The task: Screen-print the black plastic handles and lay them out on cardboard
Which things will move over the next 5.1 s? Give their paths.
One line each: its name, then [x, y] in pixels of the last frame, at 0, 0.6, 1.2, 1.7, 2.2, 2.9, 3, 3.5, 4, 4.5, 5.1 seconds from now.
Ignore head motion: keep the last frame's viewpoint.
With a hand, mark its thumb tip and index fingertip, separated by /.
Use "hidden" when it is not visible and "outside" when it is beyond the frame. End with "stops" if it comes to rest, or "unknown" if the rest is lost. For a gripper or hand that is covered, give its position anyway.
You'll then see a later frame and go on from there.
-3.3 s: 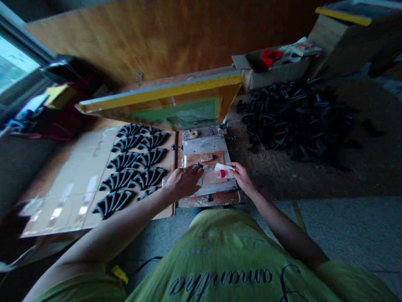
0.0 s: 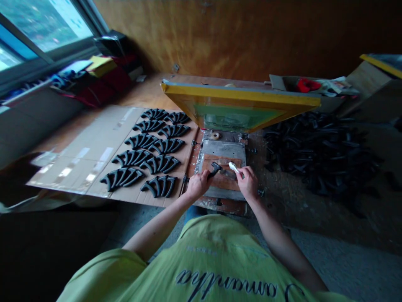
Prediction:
white wiping cloth: [234, 169] [227, 169] [224, 166] [222, 163] [253, 153] hidden hidden hidden hidden hidden hidden
black plastic handle: [214, 171] [219, 176] [221, 175] [221, 174] [220, 176] [229, 164] [230, 164] [225, 164] [221, 168] [231, 172] [265, 166]
left hand: [213, 178]/[210, 177] [214, 180]/[217, 178] [212, 180]/[216, 179] [213, 180]/[217, 178] [213, 181]/[217, 177] [223, 171]/[224, 171] [225, 171]/[226, 170] [221, 171]/[221, 172] [218, 174]/[217, 175] [227, 179]/[228, 175] [235, 181]/[237, 178]
right hand: [236, 171]/[234, 173] [222, 172]/[225, 172] [222, 170]/[225, 170] [221, 162]/[224, 164] [258, 150]/[261, 152] [260, 137]/[259, 133] [262, 136]/[262, 131] [265, 138]/[267, 136] [266, 157]/[266, 153] [260, 173]/[260, 171] [258, 170]/[261, 170]

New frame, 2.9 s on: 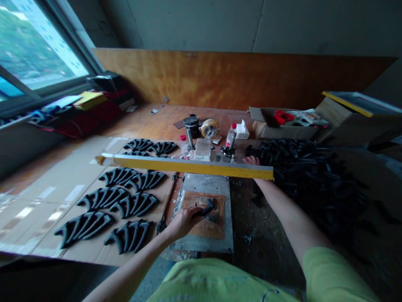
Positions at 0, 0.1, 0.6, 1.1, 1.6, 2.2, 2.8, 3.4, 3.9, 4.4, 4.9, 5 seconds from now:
yellow-edged printing screen frame: [195, 167] [195, 167] [195, 167] [195, 167] [195, 167] [195, 167] [195, 167] [195, 167] [195, 167] [191, 216] [200, 210] [201, 210]
black plastic handle: [207, 209] [207, 209] [202, 209] [196, 215] [208, 219] [248, 206] hidden hidden hidden hidden hidden hidden
black plastic handle: hidden hidden hidden hidden hidden hidden hidden [213, 208] [197, 208] hidden hidden hidden
small ink squeegee: [203, 148] [203, 148] [203, 148] [203, 148] [203, 148] [203, 148] [203, 148] [203, 148] [203, 148] [203, 148] [195, 193] [194, 203]
left hand: [201, 217]/[203, 215] [203, 217]/[206, 214] [199, 216]/[200, 216] [194, 223]/[195, 221] [205, 228]/[207, 221] [213, 232]/[217, 224] [184, 218]/[188, 212] [165, 210]/[170, 204] [136, 163]/[154, 159] [149, 202]/[165, 197] [171, 215]/[174, 204] [172, 215]/[175, 204]
right hand: [244, 167]/[243, 162] [246, 166]/[246, 160] [250, 167]/[252, 164] [252, 189]/[252, 185] [245, 212]/[245, 209] [242, 210]/[245, 210] [296, 199]/[286, 196] [216, 210]/[214, 204] [199, 211]/[195, 204] unknown

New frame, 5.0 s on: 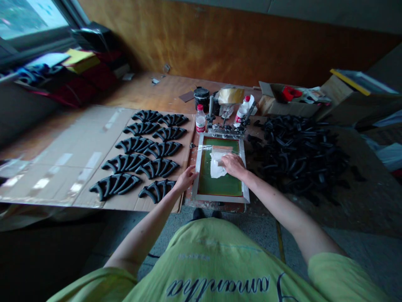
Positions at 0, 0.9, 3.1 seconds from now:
yellow-edged printing screen frame: [221, 170] [222, 169] [250, 114]
small ink squeegee: [220, 161] [223, 145] hidden
right hand: [223, 165]/[222, 165] [224, 147]/[223, 134] [225, 168]/[222, 167]

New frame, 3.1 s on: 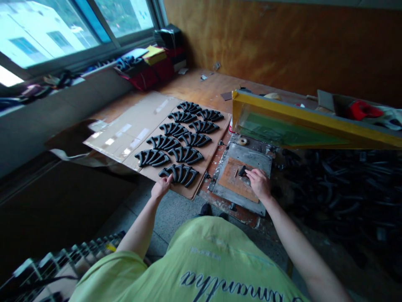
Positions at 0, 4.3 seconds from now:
black plastic handle: [244, 172] [193, 155]
taped cardboard sheet: [131, 126] [29, 69]
right hand: [249, 175]/[245, 172] [77, 130]/[90, 108]

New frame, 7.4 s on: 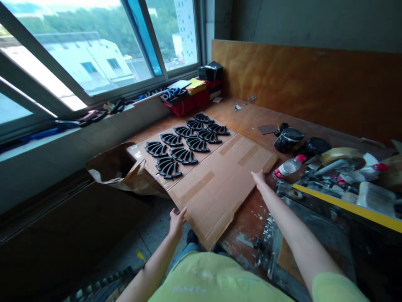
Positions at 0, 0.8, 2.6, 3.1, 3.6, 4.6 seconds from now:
yellow-edged printing screen frame: [352, 210] [352, 210] [352, 210] [352, 210] [352, 210] [313, 256]
small ink squeegee: [377, 198] [377, 198] hidden hidden hidden [334, 236]
taped cardboard sheet: [223, 183] [231, 186] [240, 194] stops
left hand: [186, 208]/[181, 207] [207, 219]/[204, 222] unknown

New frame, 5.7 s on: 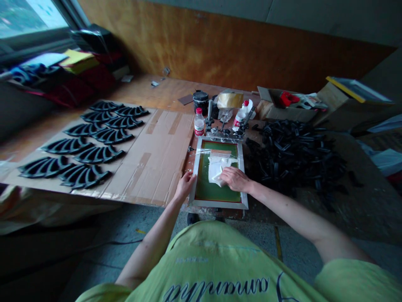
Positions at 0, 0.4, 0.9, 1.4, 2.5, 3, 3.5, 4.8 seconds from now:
yellow-edged printing screen frame: [219, 173] [219, 172] [227, 164] [239, 121] [239, 121] [220, 173] [218, 173] [237, 121]
black plastic handle: hidden hidden hidden [218, 171] hidden [171, 175] stops
black plastic handle: hidden hidden [258, 130] hidden [217, 173] hidden hidden [218, 171]
small ink squeegee: [220, 178] [221, 177] [224, 138] [224, 138] [224, 138] [224, 138] [221, 178] hidden
left hand: [196, 175]/[195, 174] [196, 175]/[196, 175] [189, 153]/[194, 154] [205, 154]/[208, 160] [187, 126]/[192, 128] [196, 173]/[194, 166] [197, 177]/[194, 170] [214, 167]/[217, 174]
right hand: [225, 178]/[222, 179] [222, 178]/[219, 179] [250, 136]/[251, 133] [222, 173]/[225, 174] [224, 176]/[216, 173] [242, 154]/[242, 148] [226, 177]/[222, 180] [221, 173]/[222, 174]

